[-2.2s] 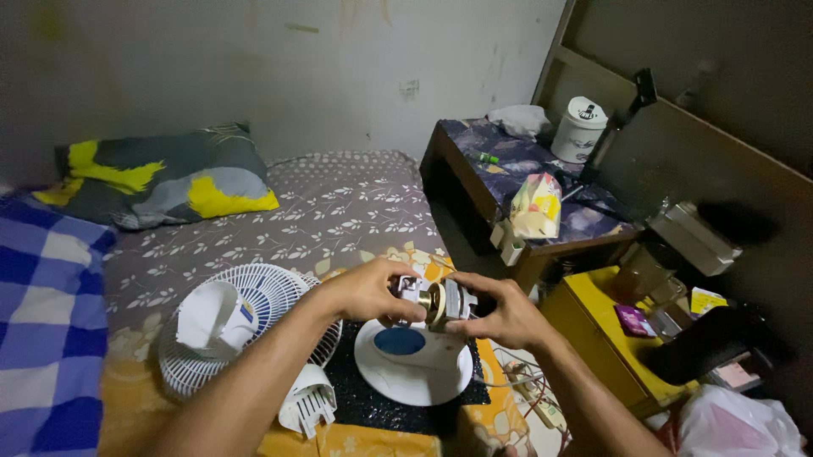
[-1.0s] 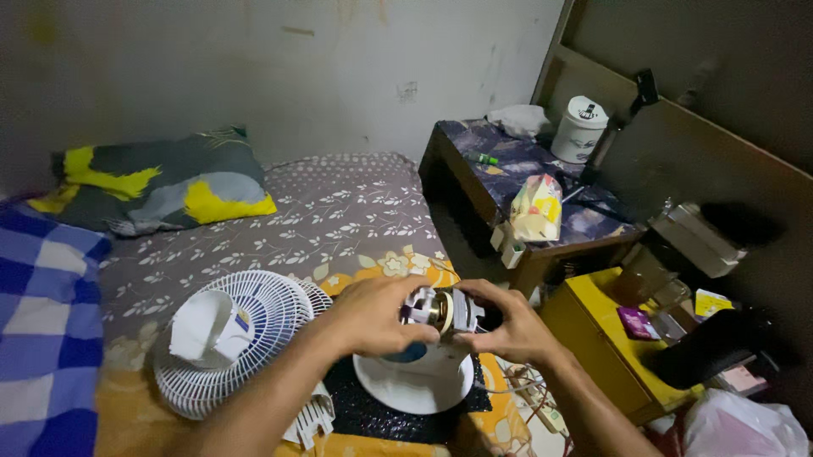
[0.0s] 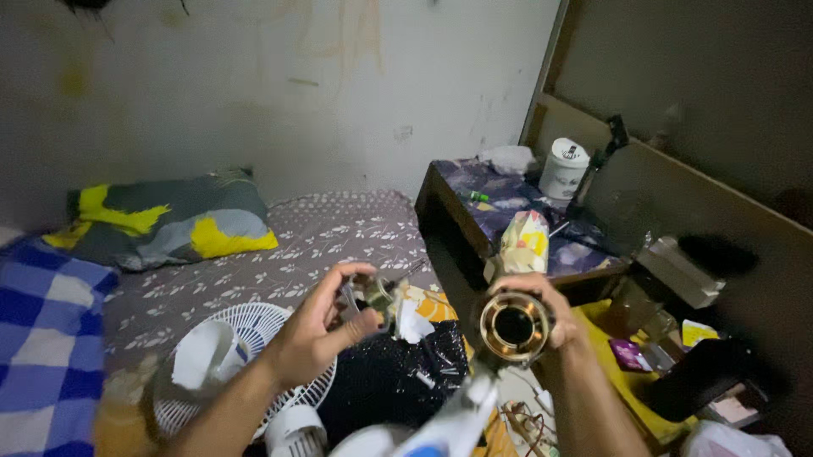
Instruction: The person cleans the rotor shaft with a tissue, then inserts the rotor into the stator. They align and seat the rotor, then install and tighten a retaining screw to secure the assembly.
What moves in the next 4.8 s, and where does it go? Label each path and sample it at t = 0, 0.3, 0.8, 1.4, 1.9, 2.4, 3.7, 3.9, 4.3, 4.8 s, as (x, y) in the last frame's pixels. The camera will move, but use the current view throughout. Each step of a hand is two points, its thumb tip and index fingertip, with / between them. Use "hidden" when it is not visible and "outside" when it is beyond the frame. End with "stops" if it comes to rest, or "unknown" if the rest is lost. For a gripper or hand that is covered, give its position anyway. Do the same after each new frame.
metal rotor with shaft and end bracket: (371, 298) (389, 326) (375, 347) (406, 337) (422, 338) (422, 337) (434, 347) (434, 356) (417, 359) (404, 327)
copper-wound motor stator: (513, 325) (487, 362) (474, 358) (464, 340) (441, 357) (437, 373) (424, 388) (426, 390) (430, 381) (438, 367)
white and blue fan base with stand: (432, 438) (454, 429) (450, 430) (443, 423) (426, 420) hidden hidden hidden hidden hidden
left hand: (376, 315)/(377, 275) (391, 368)/(400, 295) (380, 414)/(379, 301) (402, 400)/(414, 268) (411, 392)/(412, 295) (366, 344)/(422, 300) (414, 349)/(430, 330) (406, 355)/(440, 332) (375, 356)/(430, 328) (397, 357)/(394, 298)
right hand: (556, 336)/(509, 284) (503, 339)/(459, 315) (514, 352)/(434, 324) (496, 336)/(429, 312) (460, 337)/(410, 331) (460, 361)/(408, 355) (429, 347)/(398, 349) (450, 363)/(396, 356) (461, 361)/(399, 350) (479, 362)/(412, 340)

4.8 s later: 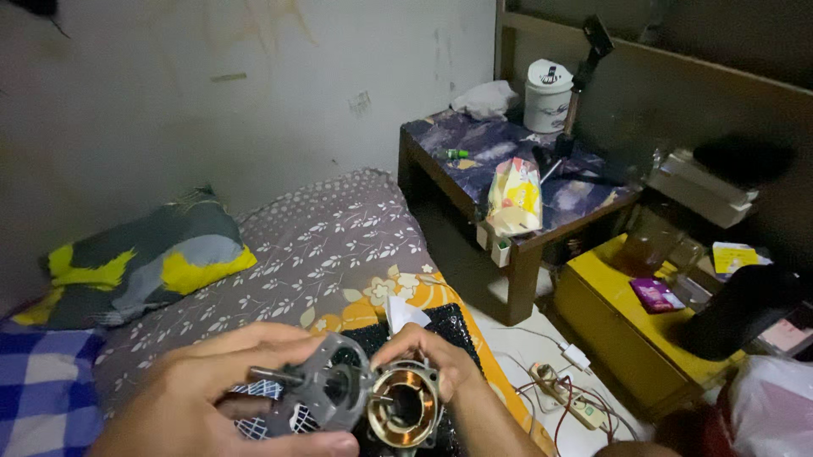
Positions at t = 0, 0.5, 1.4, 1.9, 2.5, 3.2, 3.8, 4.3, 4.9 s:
metal rotor with shaft and end bracket: (333, 385) (311, 352) (308, 360) (299, 366) (300, 371) (308, 375) (326, 382) (325, 389) (323, 364)
copper-wound motor stator: (403, 405) (439, 371) (414, 376) (387, 410) (357, 445) (357, 445) (357, 445) (357, 445) (393, 399)
white and blue fan base with stand: hidden (430, 448) (384, 448) (385, 455) outside outside outside outside outside
left hand: (322, 434)/(320, 346) (241, 341)/(309, 329) (249, 350)/(304, 345) (249, 369)/(281, 345) (247, 398)/(276, 342) (268, 412)/(268, 350) (281, 417)/(299, 357) (280, 415)/(309, 355) (298, 359)/(313, 365)
right hand: (451, 388)/(378, 367) (483, 368)/(422, 329) (442, 400)/(420, 340) (412, 443)/(401, 368) (422, 379)/(414, 355) (406, 395)/(399, 373) (401, 418)/(392, 377) (382, 411)/(378, 385) (422, 444)/(400, 350)

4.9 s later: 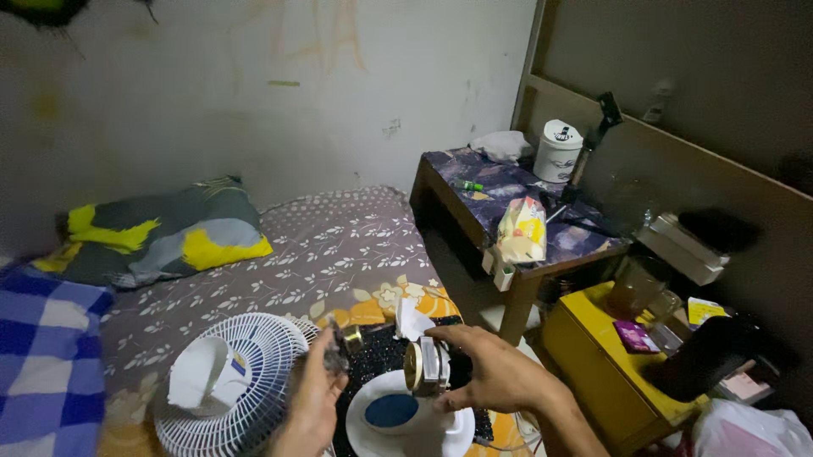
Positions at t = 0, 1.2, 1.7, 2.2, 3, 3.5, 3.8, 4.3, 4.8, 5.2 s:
metal rotor with shaft and end bracket: (346, 343) (381, 352) stops
copper-wound motor stator: (423, 366) (453, 356) (443, 358) (445, 372) (498, 342) (538, 320) (540, 294) (492, 298) (508, 302) (512, 311)
white and blue fan base with stand: (409, 418) (418, 427) (422, 433) (426, 440) (398, 411) (412, 421) (390, 432) (429, 455) (444, 451) (446, 453)
left hand: (325, 335)/(333, 345) (458, 393)/(437, 320) (458, 390)/(443, 327) (465, 399)/(438, 334) (501, 374)/(483, 333) (490, 389)/(470, 333) (479, 368)/(451, 344) (459, 390)/(426, 370) (469, 405)/(431, 382) (477, 425)/(427, 388)
right hand: (442, 408)/(427, 331) (474, 393)/(455, 331) (474, 395)/(455, 335) (475, 396)/(459, 331) (480, 368)/(494, 309) (525, 337)/(534, 294) (559, 297)/(527, 262) (517, 289)/(476, 273) (540, 294)/(485, 272) (547, 310)/(487, 290)

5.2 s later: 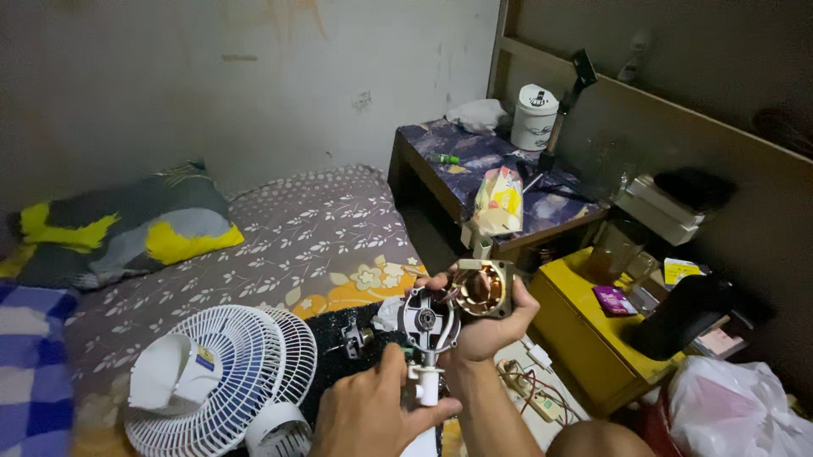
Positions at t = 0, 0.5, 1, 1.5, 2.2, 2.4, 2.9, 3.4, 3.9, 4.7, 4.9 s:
copper-wound motor stator: (481, 288) (494, 285) (440, 325) (434, 330) (434, 334) (432, 334) (437, 333) (432, 336) (433, 339) (465, 306) (480, 299)
white and blue fan base with stand: (422, 437) (410, 436) (399, 449) outside outside outside outside outside outside (388, 451) (388, 437)
left hand: (451, 406)/(401, 372) (453, 408)/(392, 337) (399, 393)/(379, 350) (393, 372)/(387, 364) (397, 377)/(393, 375) (390, 385)/(393, 377) (380, 362)/(375, 360) (392, 375)/(387, 367) (385, 370)/(380, 370) (385, 324)/(391, 331) (395, 302)/(399, 309)
right hand: (519, 284)/(456, 267) (541, 284)/(476, 265) (477, 316)/(426, 311) (464, 320)/(422, 316) (464, 323)/(423, 319) (466, 323)/(425, 318) (467, 324)/(423, 319) (464, 326)/(421, 320) (467, 328)/(422, 320) (507, 304)/(452, 288) (521, 300)/(467, 275)

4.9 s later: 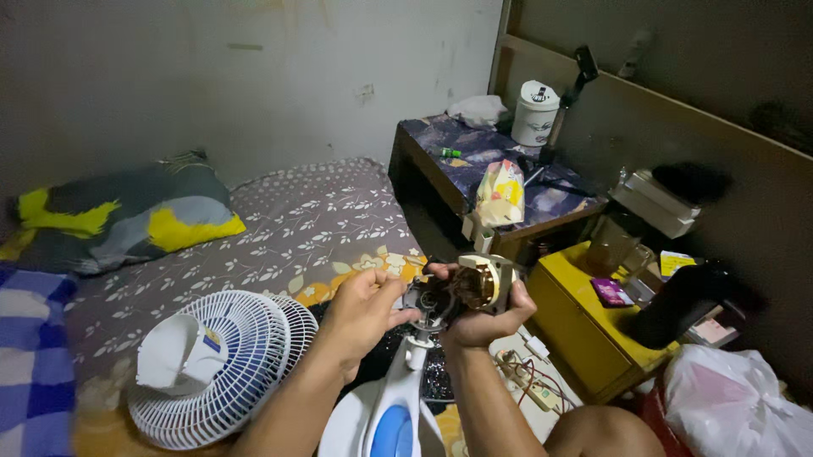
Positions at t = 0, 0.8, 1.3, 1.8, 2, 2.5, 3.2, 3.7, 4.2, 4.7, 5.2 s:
metal rotor with shaft and end bracket: (355, 322) (355, 322) (355, 322) (355, 322) (355, 322) (360, 323) (338, 302) (308, 275) (319, 277) (323, 278) (327, 282)
copper-wound motor stator: (483, 283) (389, 342) (385, 347) stops
white and blue fan base with stand: (390, 419) (385, 398) (382, 399) (388, 387) stops
left hand: (400, 285)/(404, 292) (376, 291)/(376, 295) (380, 297)/(386, 297) (378, 285)/(382, 286) (378, 279)/(383, 285) (373, 321)/(353, 302) (352, 315)/(339, 290) (322, 304)/(301, 246) (339, 319)/(309, 250) (345, 322)/(317, 251) (349, 324)/(324, 259)
right hand: (523, 284)/(470, 260) (374, 363)/(391, 312) (371, 376)/(378, 323) (397, 286)/(389, 274) (387, 279)/(385, 273) (413, 255)/(407, 262) (424, 237)/(416, 246) (391, 247)/(388, 241) (408, 254)/(407, 242) (419, 246)/(411, 237) (423, 250)/(424, 236)

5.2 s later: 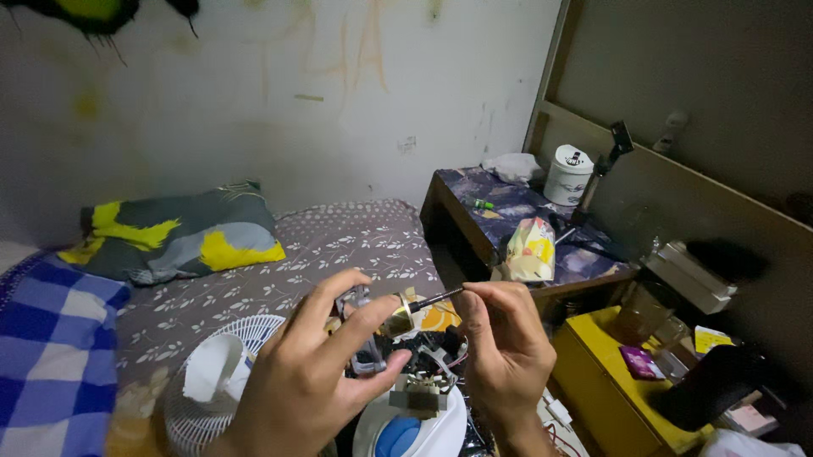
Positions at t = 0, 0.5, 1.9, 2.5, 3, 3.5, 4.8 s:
left hand: (401, 362)/(389, 301) (407, 370)/(388, 304) (413, 367)/(402, 310) (418, 364)/(400, 304) (420, 364)/(403, 305) (414, 353)/(401, 304) (432, 371)/(396, 296)
right hand: (469, 301)/(470, 289) (475, 294)/(467, 279) (477, 290)/(473, 274) (478, 284)/(466, 270) (476, 292)/(471, 270) (459, 301)/(461, 279) (470, 278)/(454, 265)

